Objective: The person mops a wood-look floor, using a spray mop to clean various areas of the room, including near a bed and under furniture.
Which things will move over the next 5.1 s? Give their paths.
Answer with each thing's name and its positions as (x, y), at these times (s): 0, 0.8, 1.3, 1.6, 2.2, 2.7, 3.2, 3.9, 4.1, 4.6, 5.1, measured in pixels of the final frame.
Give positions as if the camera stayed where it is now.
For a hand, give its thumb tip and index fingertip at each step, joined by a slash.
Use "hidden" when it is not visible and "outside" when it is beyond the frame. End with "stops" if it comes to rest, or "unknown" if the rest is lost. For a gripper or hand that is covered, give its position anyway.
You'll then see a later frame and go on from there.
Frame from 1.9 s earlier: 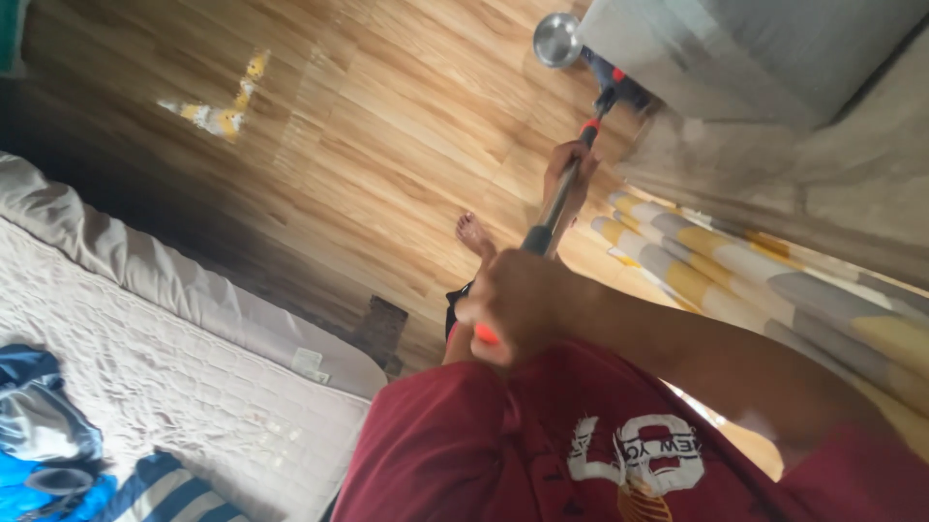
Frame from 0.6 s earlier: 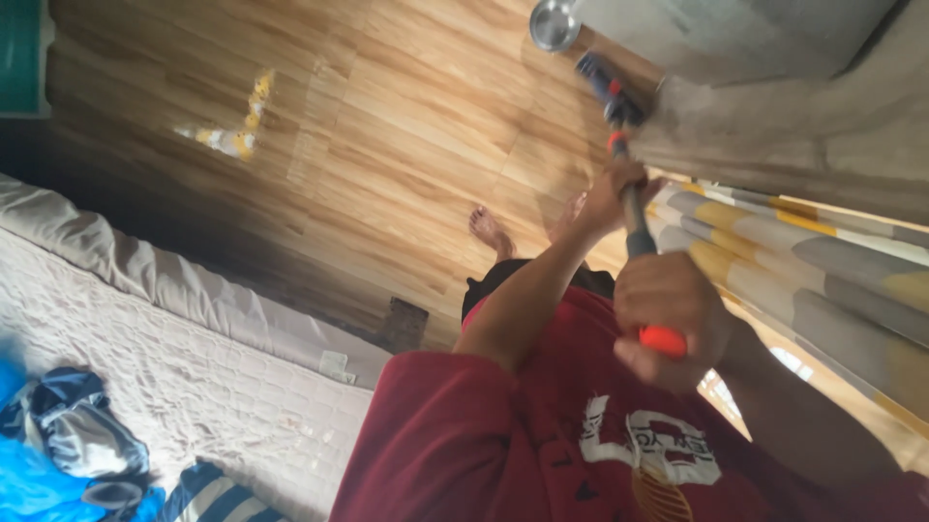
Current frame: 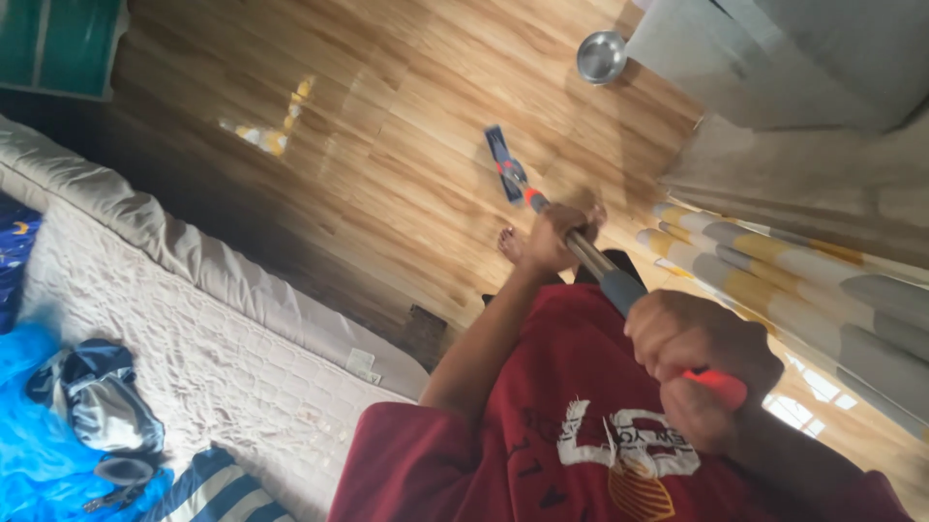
grey and orange sponge mop: (578, 246) (516, 17) outside outside outside outside outside outside outside outside outside
left hand: (598, 224)/(576, 238) (531, 72)/(515, 76) (534, 25)/(518, 27) (542, 5)/(516, 18) outside outside outside outside outside outside outside
right hand: (672, 386)/(662, 374) outside outside outside outside outside outside outside outside outside outside

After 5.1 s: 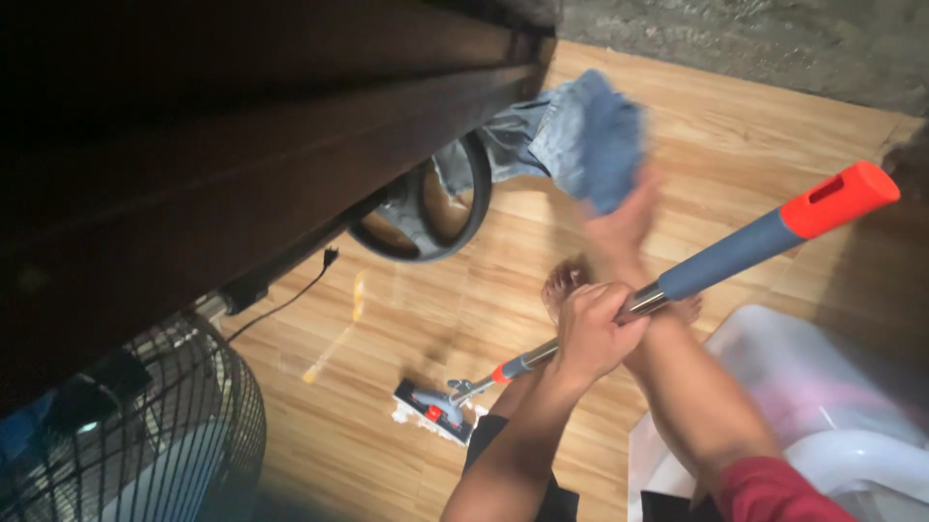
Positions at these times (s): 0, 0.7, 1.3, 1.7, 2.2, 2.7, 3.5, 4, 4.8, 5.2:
grey and orange sponge mop: (633, 306) outside hidden hidden outside outside outside outside outside outside
blue denim cloth: (573, 142) (476, 146) stops
left hand: (640, 308)/(625, 308) outside/(520, 519) outside outside outside outside outside outside outside outside
right hand: (594, 188)/(638, 154) outside unknown

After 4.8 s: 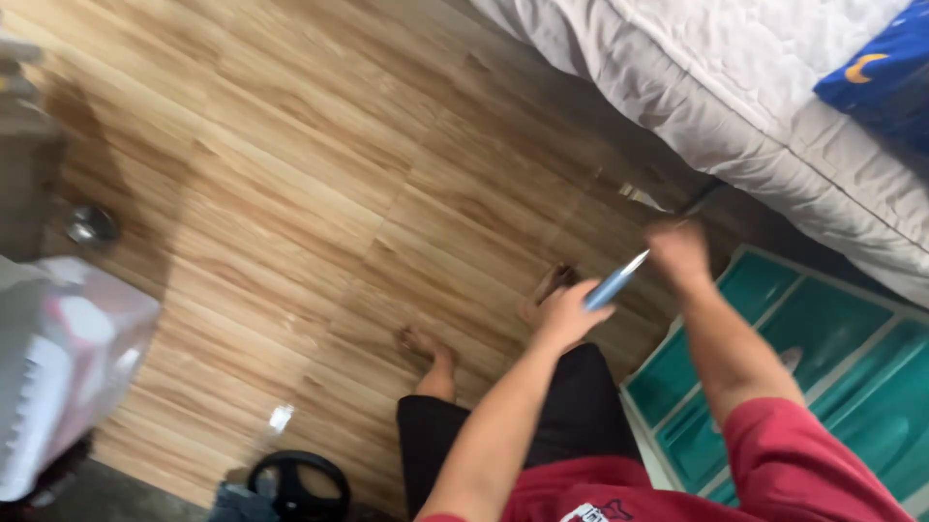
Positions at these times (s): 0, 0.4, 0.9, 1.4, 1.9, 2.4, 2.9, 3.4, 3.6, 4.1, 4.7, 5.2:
grey and orange sponge mop: (646, 255) (653, 265) (481, 351) (645, 203) (510, 256) (434, 356) (549, 140) (391, 332) (360, 372) (472, 114) (275, 282) (292, 335)
left hand: (612, 309)/(599, 279) (609, 317)/(604, 302) (349, 514)/(348, 496) (621, 241)/(611, 245) (424, 378)/(425, 368) outside (517, 174)/(514, 182) outside outside (451, 181)/(446, 170) (194, 483)/(188, 465) (187, 480)/(202, 476)
right hand: (653, 239)/(652, 237) (661, 249)/(654, 240) (426, 417)/(426, 413) (639, 207)/(649, 181) (474, 309)/(477, 306) (408, 433)/(413, 431) (560, 134)/(558, 95) (364, 435)/(359, 435) (324, 503)/(323, 499) (487, 132)/(480, 113) (281, 362)/(267, 362) (299, 376)/(302, 368)

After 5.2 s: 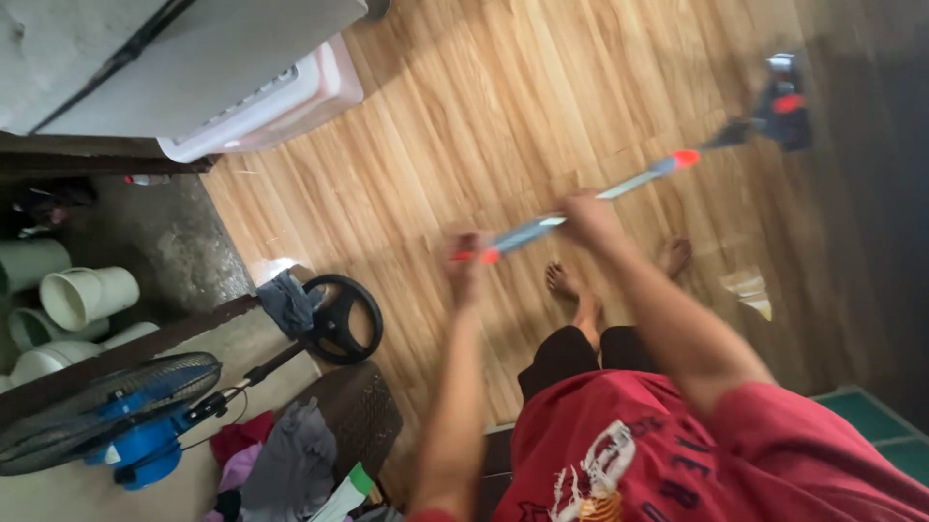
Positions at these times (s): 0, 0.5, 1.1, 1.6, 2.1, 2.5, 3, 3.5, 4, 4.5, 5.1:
grey and orange sponge mop: (621, 188) (590, 263) (648, 357) (675, 390) (387, 271) (258, 248) (474, 98) (175, 167) (309, 106) (258, 120) (31, 245)
left hand: (474, 234)/(479, 239) (445, 367)/(482, 364) (548, 405)/(555, 417) (589, 448)/(581, 472) (215, 370)/(241, 372) (8, 360)/(58, 367) (351, 130)/(356, 134) outside (179, 170)/(189, 161) (88, 162)/(118, 163) outside
right hand: (554, 225)/(559, 221) (599, 243)/(598, 238) (650, 336)/(653, 335) (695, 349)/(694, 344) (445, 253)/(441, 242) (350, 242)/(352, 225) (523, 114)/(533, 101) (250, 186)/(257, 185) (378, 122)/(374, 113) (324, 139)/(341, 136) (128, 249)/(128, 241)

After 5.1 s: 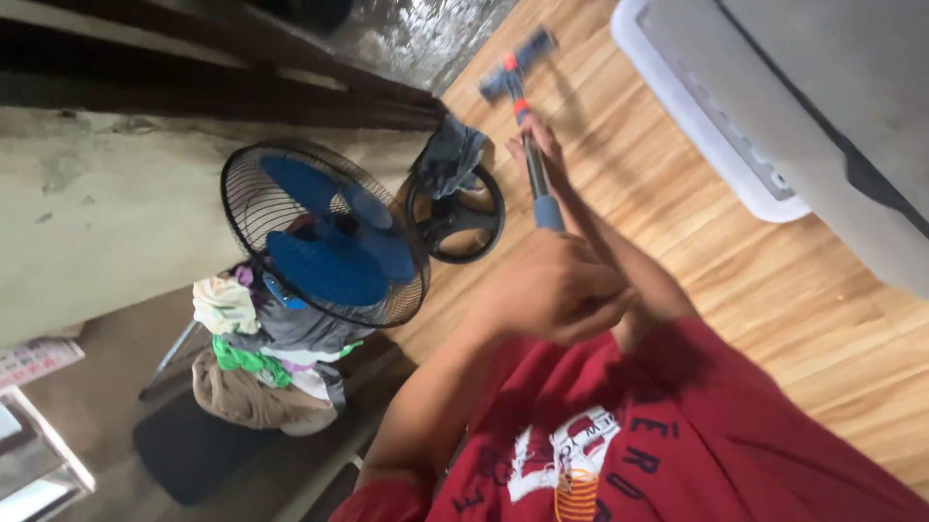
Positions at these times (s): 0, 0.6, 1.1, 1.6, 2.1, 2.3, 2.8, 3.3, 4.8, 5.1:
grey and orange sponge mop: (534, 167) (580, 87) (526, 42) outside outside outside outside outside (476, 14) (541, 117)
left hand: (633, 300)/(583, 308) (619, 104)/(628, 100) (469, 47)/(469, 59) outside outside outside outside outside outside (507, 19)/(509, 18)
right hand: (515, 142)/(523, 136) (587, 126)/(599, 127) (533, 65)/(541, 69) outside outside outside outside outside (480, 46)/(488, 49) (519, 131)/(516, 142)

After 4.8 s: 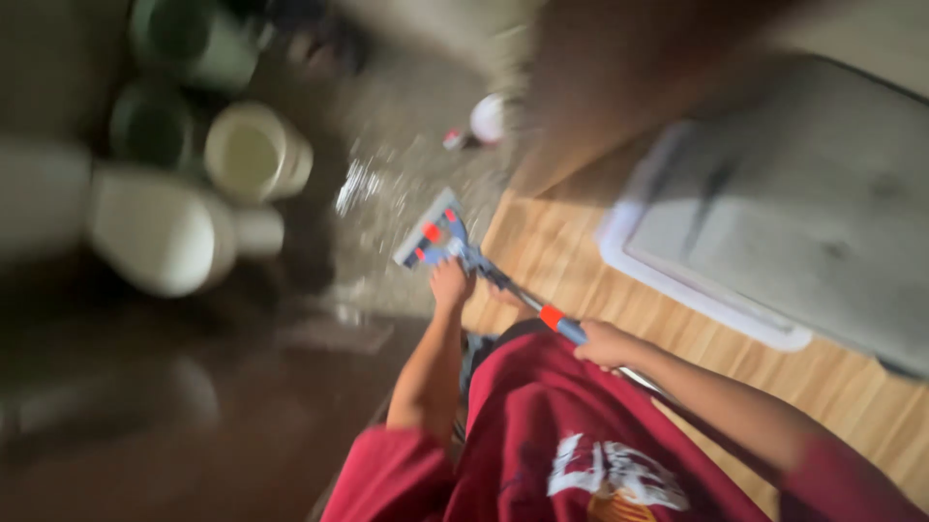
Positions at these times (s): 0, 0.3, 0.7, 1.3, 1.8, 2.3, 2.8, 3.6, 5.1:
grey and orange sponge mop: (540, 309) (608, 348) (713, 413) (887, 467) outside outside outside outside outside
left hand: (474, 265)/(456, 257) (554, 294)/(547, 286) (702, 381)/(695, 371) outside outside outside outside outside outside
right hand: (576, 348)/(575, 341) (599, 367)/(597, 373) (712, 406)/(703, 408) (779, 420)/(770, 417) (865, 511)/(857, 505) outside outside outside outside

